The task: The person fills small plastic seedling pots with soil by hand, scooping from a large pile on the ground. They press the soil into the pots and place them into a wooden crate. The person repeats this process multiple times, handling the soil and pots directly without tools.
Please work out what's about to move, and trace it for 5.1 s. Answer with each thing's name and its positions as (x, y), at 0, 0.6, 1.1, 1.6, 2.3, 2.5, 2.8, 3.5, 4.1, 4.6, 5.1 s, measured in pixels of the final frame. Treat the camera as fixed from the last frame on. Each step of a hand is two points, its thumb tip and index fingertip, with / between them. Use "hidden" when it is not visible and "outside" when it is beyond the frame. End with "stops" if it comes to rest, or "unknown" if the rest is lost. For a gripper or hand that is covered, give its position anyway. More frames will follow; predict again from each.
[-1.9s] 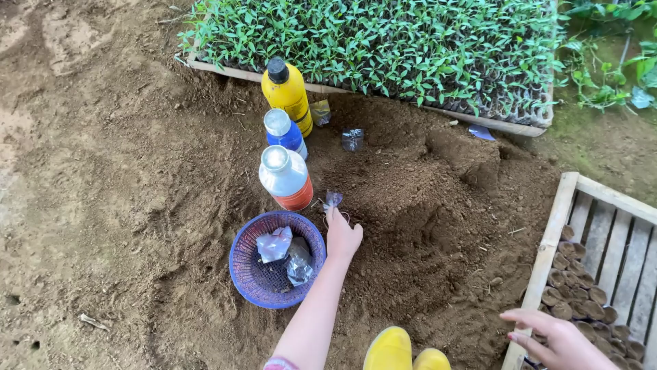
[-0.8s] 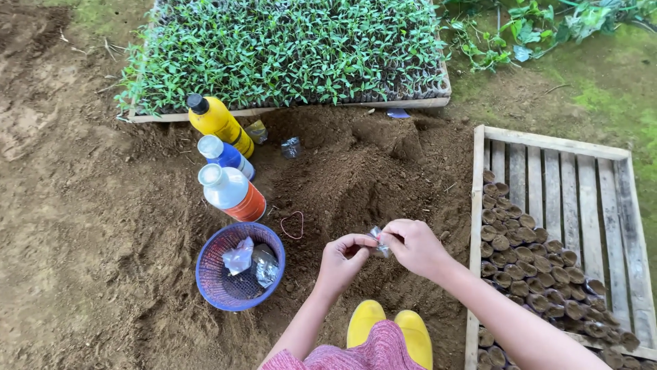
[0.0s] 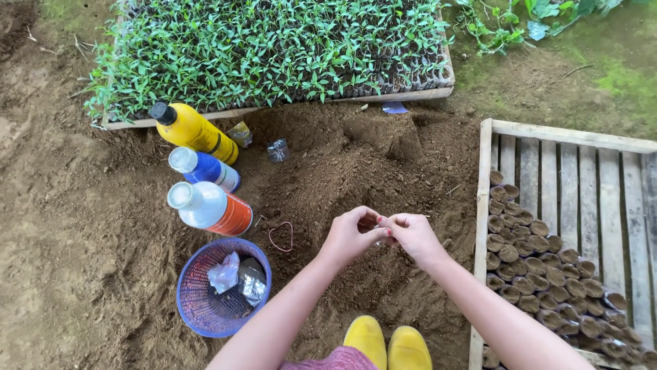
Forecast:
small plastic seedling bag: (381, 230) (366, 209) (361, 224) (383, 236) (381, 226) (379, 223) (384, 227) (380, 236) (379, 235) (376, 235) (372, 235)
left hand: (388, 232)/(382, 221) (361, 218)/(364, 206) (354, 221)/(357, 221) (369, 235)/(376, 232) (362, 249)/(368, 245) (361, 248)/(368, 240) (362, 246)/(369, 235) (374, 239)/(375, 230) (375, 243)/(385, 233) (373, 239)/(379, 234) (367, 243)/(376, 235)
right hand: (380, 218)/(382, 231) (372, 215)/(372, 210) (375, 227)/(374, 223) (397, 265)/(390, 260) (390, 231)/(395, 225) (369, 234)/(387, 239) (381, 235)/(387, 240) (382, 250)/(385, 250) (387, 245)/(384, 241) (390, 242)/(384, 230) (396, 234)/(384, 224)

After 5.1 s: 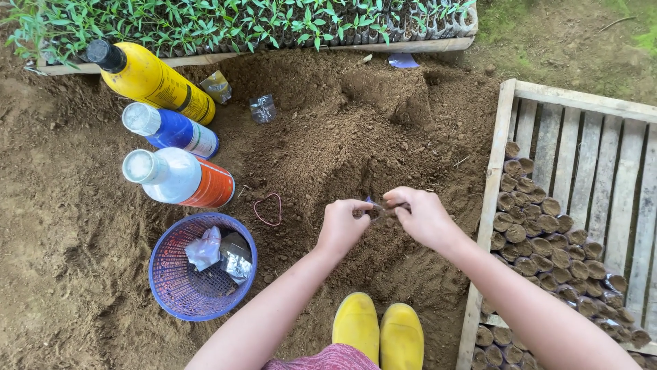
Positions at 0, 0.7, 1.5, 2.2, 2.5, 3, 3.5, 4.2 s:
small plastic seedling bag: (371, 210) (374, 213) (385, 212) (387, 217) (382, 220) (376, 214) stops
left hand: (365, 219)/(375, 210) (367, 222)/(375, 210) (364, 221)/(374, 185) (384, 227)/(389, 210) (380, 229)/(387, 212) (372, 224)/(377, 204) (375, 219)/(380, 196) (375, 224)/(384, 206)
right hand: (398, 210)/(384, 198) (403, 246)/(397, 233) (398, 216)/(390, 209) (405, 216)/(395, 205) (400, 219)/(389, 215) (407, 198)/(401, 190) (393, 225)/(387, 220) (392, 220)/(379, 206)

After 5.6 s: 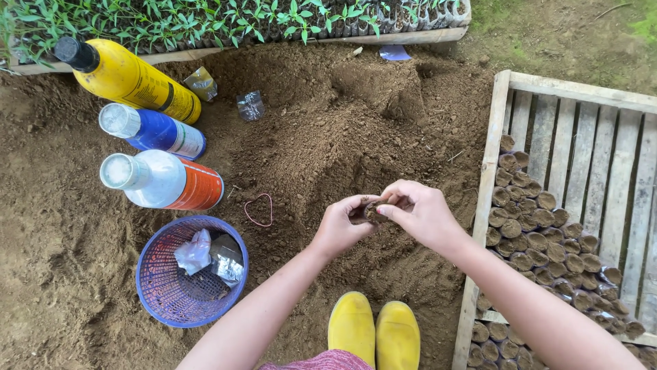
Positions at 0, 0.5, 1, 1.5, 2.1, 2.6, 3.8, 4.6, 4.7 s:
small plastic seedling bag: (373, 212) (369, 212) (370, 213) (368, 218) (374, 216) (369, 215) (367, 214) (377, 226) (378, 230)
left hand: (378, 225)/(381, 196) (373, 221)/(375, 199) (374, 227)/(376, 204) (368, 228)/(370, 191) (371, 228)/(372, 197) (366, 227)/(369, 203) (374, 224)/(377, 203) (378, 236)/(388, 202) (383, 242)/(388, 225)
right hand: (381, 209)/(381, 197) (380, 212)/(377, 207) (389, 208)/(385, 204) (369, 228)/(358, 212) (394, 214)/(387, 200) (374, 231)/(369, 192) (371, 252)/(370, 205) (383, 237)/(372, 223) (382, 241)/(371, 225)

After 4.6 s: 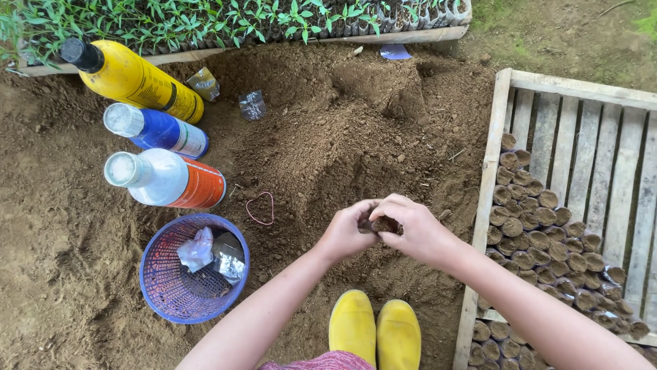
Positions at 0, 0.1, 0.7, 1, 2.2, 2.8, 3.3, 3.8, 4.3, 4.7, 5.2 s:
small plastic seedling bag: (378, 224) (379, 227) (369, 219) (372, 217) (366, 213) (348, 204) (358, 211) (387, 219) (408, 252) (407, 258) (408, 243)
left hand: (379, 234)/(389, 200) (384, 240)/(389, 222) (382, 232)/(386, 212) (380, 230)/(385, 208) (377, 224)/(381, 203) (355, 212)/(359, 195) (366, 222)/(369, 203) (398, 231)/(401, 210) (417, 265)/(425, 239) (414, 272)/(419, 253) (421, 257)/(423, 234)
right hand: (383, 234)/(373, 220) (382, 238)/(372, 223) (375, 257)/(372, 212) (372, 263)/(367, 219) (371, 252)/(369, 205) (384, 202)/(377, 202) (385, 212)/(381, 206) (395, 254)/(396, 219) (408, 305)/(422, 248) (400, 327)/(410, 268) (410, 302)/(419, 245)

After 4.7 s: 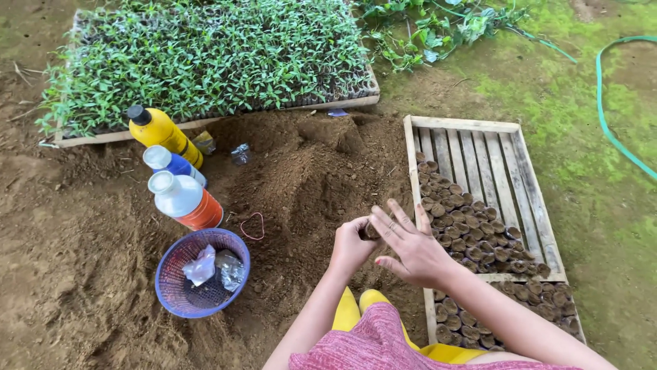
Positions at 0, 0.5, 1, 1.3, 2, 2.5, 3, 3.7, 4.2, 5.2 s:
small plastic seedling bag: (371, 230) (370, 221) (389, 213) (395, 207) (496, 213) (532, 249) (518, 241) (523, 231) hidden hidden
left hand: (378, 240)/(378, 226) (380, 229)/(379, 215) (388, 223)/(397, 207) (388, 219)/(389, 188) (422, 203)/(432, 188) (454, 199)/(461, 193) (433, 197)/(440, 193) (424, 188)/(429, 184) (368, 202)/(366, 221) (306, 225)/(302, 211)
right hand: (373, 262)/(370, 218) (377, 251)/(375, 211) (397, 216)/(402, 182) (403, 216)/(398, 194) (487, 219)/(490, 205) (527, 249)/(525, 241) (521, 233)/(514, 233) (522, 221)/(521, 220) (401, 222)/(404, 226) (375, 243)/(359, 228)

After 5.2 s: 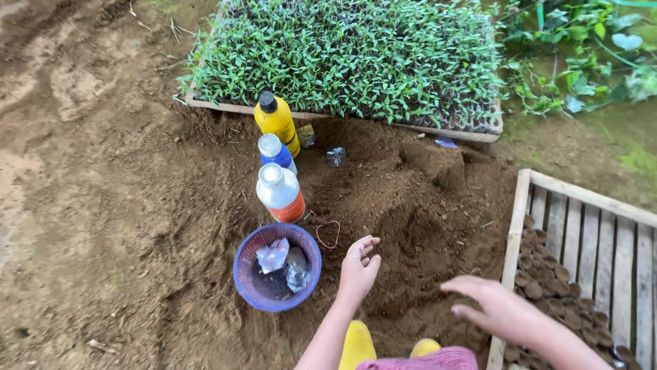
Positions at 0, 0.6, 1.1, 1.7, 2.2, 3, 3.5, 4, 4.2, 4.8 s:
purple plastic seedling bag: (446, 143) (446, 143) (446, 143) (409, 140) (335, 160) (315, 161) (349, 176) (413, 182) (439, 214) (443, 259)
clear plastic seedling bag: (336, 157) (336, 157) (336, 157) (336, 157) (337, 162) (313, 159) (350, 177) (412, 181) (437, 215) (444, 261)
yellowish plastic seedling bag: (306, 136) (306, 136) (306, 136) (306, 136) (306, 136) (307, 144) (344, 153) (412, 162) (441, 199) (454, 265)
left hand: (377, 258)/(378, 241) (381, 205)/(323, 199) (362, 226)/(309, 204) (373, 221)/(315, 205) (362, 212)/(327, 210) (384, 212)/(337, 213) (353, 221)/(329, 217) (375, 210)/(324, 194) (368, 213)/(326, 200) (416, 214)/(423, 221)
right hand: (452, 314)/(438, 287) (383, 192)/(379, 189) (432, 166)/(433, 156) (404, 149)/(404, 146) (347, 173)/(334, 158) (322, 165)/(322, 162) (356, 177)/(353, 181) (418, 185)/(412, 181) (441, 225)/(437, 208) (444, 261)/(446, 257)

